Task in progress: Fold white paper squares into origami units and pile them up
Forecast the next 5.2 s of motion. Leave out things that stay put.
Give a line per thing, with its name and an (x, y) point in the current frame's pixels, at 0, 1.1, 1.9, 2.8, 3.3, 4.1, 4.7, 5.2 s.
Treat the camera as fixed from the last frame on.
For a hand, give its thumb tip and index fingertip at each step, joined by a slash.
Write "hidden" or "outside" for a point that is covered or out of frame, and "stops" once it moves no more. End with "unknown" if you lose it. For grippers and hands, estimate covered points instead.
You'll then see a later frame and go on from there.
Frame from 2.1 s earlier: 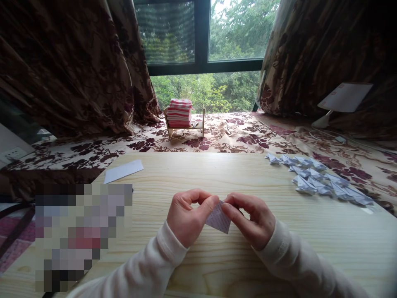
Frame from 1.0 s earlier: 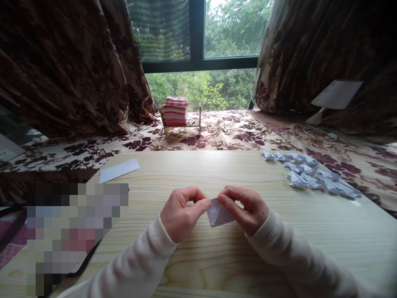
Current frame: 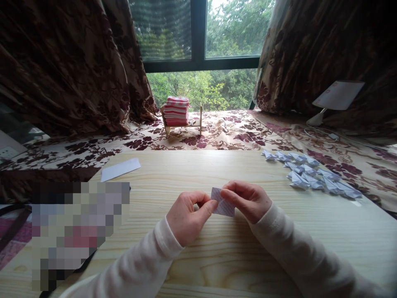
white folded origami paper: (223, 203) (229, 214) (232, 210) (221, 212) (222, 219) (216, 194) (222, 203) (212, 191)
left hand: (218, 202)/(211, 217) (224, 209)/(221, 225) (220, 208)/(217, 219) (213, 197)/(213, 207) (215, 205)/(214, 220) (225, 200)/(226, 212) (230, 210)/(226, 227) (225, 204)/(223, 215)
right hand: (220, 192)/(222, 199) (218, 194)/(222, 204) (226, 179)/(224, 198) (218, 199)/(220, 204) (217, 204)/(219, 208) (220, 189)/(222, 198) (224, 182)/(228, 203) (220, 190)/(223, 201)

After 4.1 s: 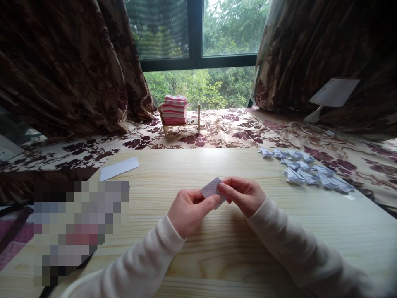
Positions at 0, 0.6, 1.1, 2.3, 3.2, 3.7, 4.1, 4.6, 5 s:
white folded origami paper: (213, 190) (218, 199) (209, 188) (212, 193) (214, 205) (213, 191) (212, 195) (215, 192) (214, 188)
left hand: (221, 196)/(222, 207) (226, 205)/(222, 221) (221, 200)/(219, 210) (218, 203)/(218, 213) (209, 190)/(209, 200) (212, 196)/(216, 198) (213, 198)/(220, 194) (208, 195)/(210, 183) (207, 196)/(214, 183)
right hand: (216, 185)/(218, 195) (220, 178)/(224, 199) (217, 186)/(220, 197) (231, 170)/(231, 178) (212, 191)/(214, 197) (220, 185)/(217, 178) (216, 193)/(209, 184) (220, 181)/(214, 184) (220, 181)/(215, 183)

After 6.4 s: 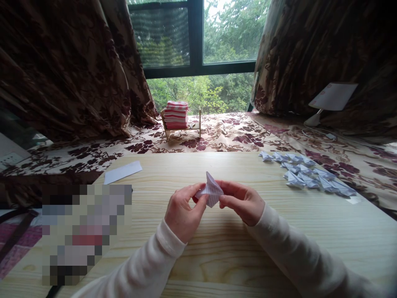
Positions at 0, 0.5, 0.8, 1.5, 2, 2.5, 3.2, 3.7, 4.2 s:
white folded origami paper: (212, 190) (214, 190) (210, 189) (207, 190) (206, 192) (204, 191) (209, 217) (203, 227) (205, 231)
left hand: (206, 195)/(208, 186) (208, 197)/(212, 183) (209, 196)/(211, 184) (200, 186)/(199, 192) (202, 185)/(198, 190) (200, 184)/(196, 189) (198, 200)/(196, 206) (190, 209)/(191, 216) (192, 211)/(193, 217)
right hand: (217, 198)/(212, 183) (220, 193)/(215, 182) (215, 193)/(214, 189) (217, 195)/(220, 177) (213, 206)/(214, 206) (212, 212)/(200, 202) (227, 237)/(225, 242) (210, 231)/(211, 229) (209, 210)/(217, 218)

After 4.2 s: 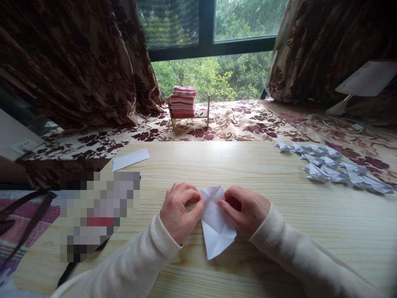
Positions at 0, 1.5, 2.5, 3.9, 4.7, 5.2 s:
white folded origami paper: (216, 221) (214, 231) (214, 236) stops
left hand: (203, 200)/(203, 206) (201, 210)/(204, 216) (201, 218)/(208, 218) (202, 222)/(209, 219) (193, 235)/(208, 224) (200, 235)/(213, 222)
right hand: (220, 201)/(228, 208) (218, 210)/(222, 215) (215, 215)/(213, 214) (224, 216)/(214, 215) (227, 220)/(214, 216) (224, 218)/(214, 215)

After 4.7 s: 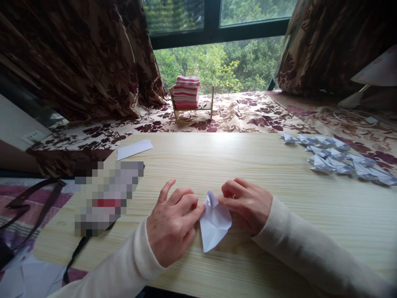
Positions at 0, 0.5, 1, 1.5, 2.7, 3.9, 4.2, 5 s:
white folded origami paper: (214, 220) (215, 221) (224, 223) (223, 225) (215, 224) (214, 222) (225, 224) (223, 227)
left hand: (194, 218)/(208, 209) (201, 219)/(213, 208) (221, 230)/(224, 210) (218, 230)/(223, 207) (200, 217)/(211, 204) (197, 225)/(206, 211) (223, 237)/(226, 211) (224, 237)/(221, 209)
right hand: (227, 206)/(214, 203) (225, 204)/(214, 202) (225, 207)/(214, 203) (220, 204)/(215, 202) (223, 202)/(220, 205) (219, 201)/(224, 209) (221, 206)/(223, 209) (215, 197)/(207, 193)

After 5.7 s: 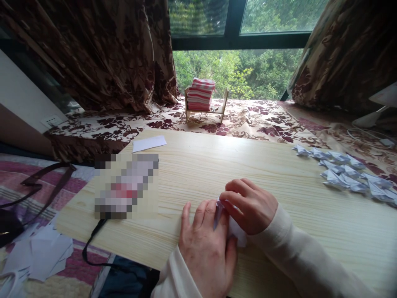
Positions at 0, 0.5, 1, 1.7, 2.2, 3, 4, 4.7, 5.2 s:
left hand: (234, 234)/(229, 208) (234, 235)/(229, 208) (235, 235)/(230, 210) (237, 234)/(230, 210) (237, 235)/(231, 209) (241, 234)/(233, 209) (237, 234)/(233, 210) (214, 207)/(219, 207) (217, 202)/(215, 208)
right hand: (224, 196)/(221, 201) (227, 198)/(222, 203) (226, 198)/(226, 200) (227, 199)/(231, 204) (232, 201)/(226, 204) (242, 200)/(227, 201) (237, 204)/(228, 209) stops

